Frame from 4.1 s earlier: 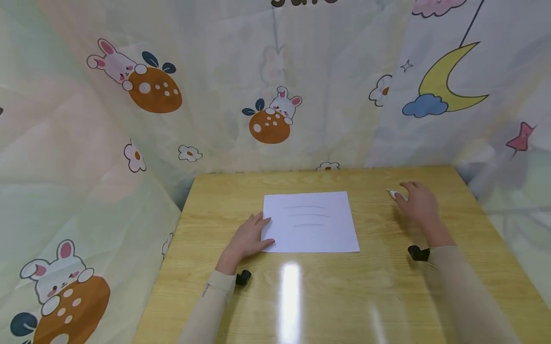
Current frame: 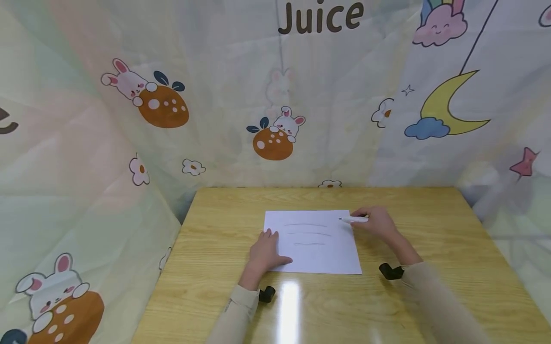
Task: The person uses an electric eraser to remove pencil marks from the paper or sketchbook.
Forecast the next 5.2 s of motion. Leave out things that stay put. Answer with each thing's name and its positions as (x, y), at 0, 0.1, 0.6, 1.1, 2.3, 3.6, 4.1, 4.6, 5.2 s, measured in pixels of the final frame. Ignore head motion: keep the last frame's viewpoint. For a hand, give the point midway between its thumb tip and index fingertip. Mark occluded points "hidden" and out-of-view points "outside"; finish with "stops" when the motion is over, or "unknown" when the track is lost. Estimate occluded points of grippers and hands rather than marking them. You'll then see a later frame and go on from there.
white electric eraser: (356, 220) (355, 222) (349, 223) (344, 225) (340, 224) (340, 229) stops
right hand: (354, 222) (352, 223) (346, 225) (342, 227) (338, 229) stops

